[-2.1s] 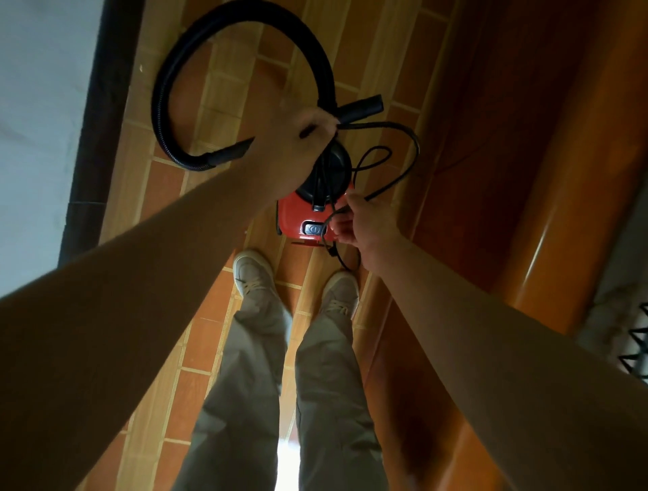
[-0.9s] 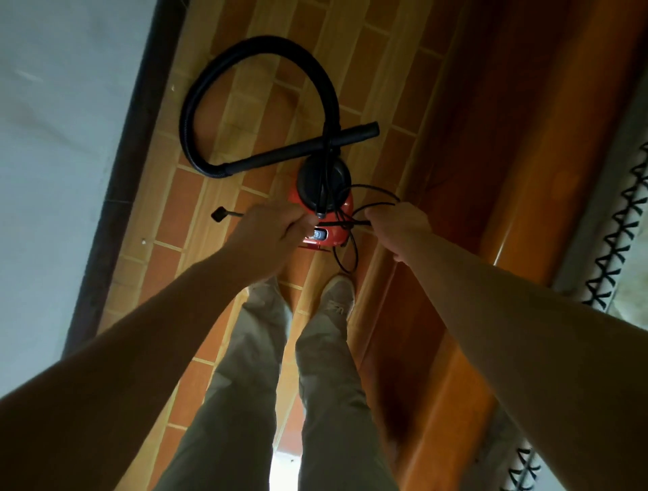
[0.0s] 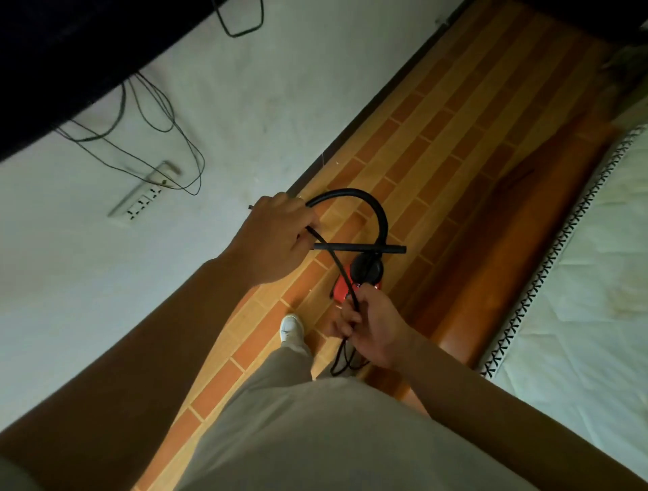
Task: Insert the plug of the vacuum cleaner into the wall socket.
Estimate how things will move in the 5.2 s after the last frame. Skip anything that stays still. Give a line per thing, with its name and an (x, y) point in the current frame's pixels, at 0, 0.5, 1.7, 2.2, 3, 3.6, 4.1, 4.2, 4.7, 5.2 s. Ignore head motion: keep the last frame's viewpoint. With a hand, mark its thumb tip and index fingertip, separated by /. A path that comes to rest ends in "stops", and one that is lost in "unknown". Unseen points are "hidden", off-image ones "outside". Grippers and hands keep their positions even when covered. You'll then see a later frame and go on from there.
black power cord with plug: (334, 259) (239, 293) (147, 244) (151, 222) (150, 218) (149, 217) (149, 215) (149, 215) stops
left hand: (309, 234)/(315, 232) (197, 310)/(225, 284) (104, 287)/(110, 279) (131, 281)/(136, 275) (143, 296)/(150, 290) (145, 297)/(152, 291) (147, 297)/(153, 292) (147, 297)/(153, 292) (148, 298)/(154, 294) (155, 297)/(161, 292)
right hand: (348, 296)/(356, 311) (237, 307)/(226, 324) (127, 252)/(131, 261) (142, 231)/(143, 237) (144, 225)/(145, 231) (141, 226)/(141, 232) (141, 225)/(143, 231) (141, 225)/(143, 232) (139, 222)/(139, 231) (134, 220)/(136, 230)

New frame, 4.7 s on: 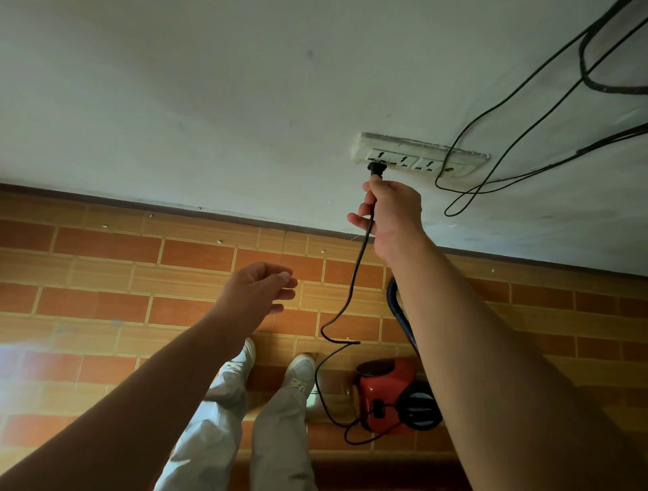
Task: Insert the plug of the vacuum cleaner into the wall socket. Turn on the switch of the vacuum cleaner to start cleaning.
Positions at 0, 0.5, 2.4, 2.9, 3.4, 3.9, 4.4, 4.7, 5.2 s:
black power cord with plug: (377, 169) (375, 162) (373, 361) (404, 446) (416, 463) (398, 454) (361, 457) (360, 444) (360, 444)
left hand: (282, 277)/(292, 276) (290, 284)/(300, 285) (398, 418)/(402, 402) (411, 430)/(418, 428) (406, 444)/(409, 440) (375, 431)/(387, 430) (360, 414)/(370, 413) (369, 413)/(378, 412) (395, 407)/(413, 407)
right hand: (374, 181)/(361, 189) (373, 173)/(361, 184) (417, 434)/(411, 430) (430, 423)/(421, 422) (427, 454)/(419, 450) (401, 449)/(404, 436) (361, 467)/(356, 459) (394, 451)/(389, 447) (410, 433)/(411, 425)

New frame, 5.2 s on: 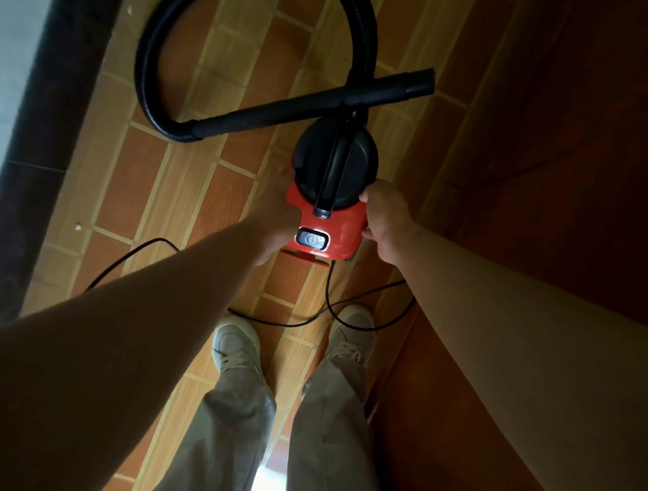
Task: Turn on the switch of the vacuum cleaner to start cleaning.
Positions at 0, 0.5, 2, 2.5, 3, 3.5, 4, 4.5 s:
red vacuum cleaner body: (328, 192) (324, 201) stops
left hand: (295, 217)/(318, 176) (287, 212)/(303, 175) unknown
right hand: (363, 198)/(355, 189) (367, 144)/(373, 151) unknown

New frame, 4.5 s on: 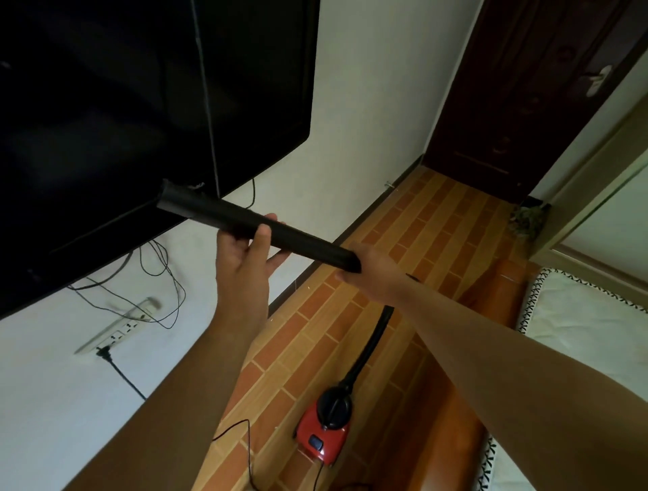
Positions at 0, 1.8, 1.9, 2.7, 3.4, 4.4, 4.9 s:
black vacuum hose with nozzle: (258, 228) (162, 450) (167, 452) (194, 453) (213, 454) (248, 447) (243, 450)
left hand: (265, 235)/(255, 216) (175, 438)/(181, 438) (179, 436)/(187, 436) unknown
right hand: (337, 272)/(343, 262) (257, 412)/(257, 387) (279, 420)/(278, 402) (319, 457)/(312, 436) (320, 462)/(312, 434) (315, 450)/(310, 442) (314, 439)/(316, 415)

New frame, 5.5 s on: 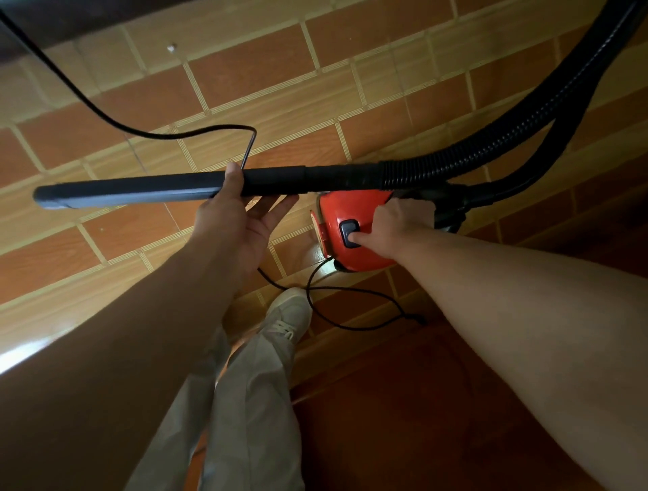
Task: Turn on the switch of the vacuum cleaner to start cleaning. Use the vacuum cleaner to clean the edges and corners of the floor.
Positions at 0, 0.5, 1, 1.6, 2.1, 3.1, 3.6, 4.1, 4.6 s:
red vacuum cleaner body: (383, 223) (379, 226) (371, 210) stops
black vacuum hose with nozzle: (215, 184) (212, 185) (203, 185) outside outside outside outside outside outside
left hand: (246, 168)/(255, 178) (245, 170)/(251, 180) (237, 171)/(246, 180) outside/(29, 242) outside outside outside outside outside
right hand: (348, 235)/(388, 227) (353, 232)/(392, 223) (359, 241)/(394, 227) (116, 277)/(177, 261) outside outside outside outside outside

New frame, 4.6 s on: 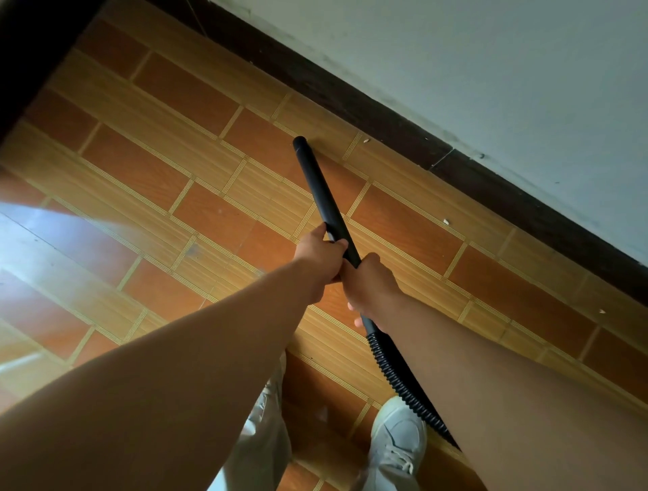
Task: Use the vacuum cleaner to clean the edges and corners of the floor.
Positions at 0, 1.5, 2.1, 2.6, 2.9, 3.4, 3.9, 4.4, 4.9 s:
black vacuum hose with nozzle: (330, 211) (388, 221) (403, 244) (381, 229) (340, 193) (297, 156) (254, 132) (227, 109) (184, 94)
left hand: (344, 241)/(326, 221) (391, 253)/(380, 232) (407, 290)/(397, 264) (400, 274)/(387, 270) (356, 224)/(352, 223) (314, 189)/(311, 186) (267, 161)/(263, 153) (243, 143)/(238, 136) (212, 115)/(203, 118)
right hand: (342, 257)/(353, 271) (384, 283)/(396, 285) (403, 306)/(413, 319) (390, 304)/(399, 298) (352, 244)/(355, 259) (316, 210)/(320, 225) (271, 181)/(275, 198) (246, 163)/(248, 179) (212, 153)/(240, 161)

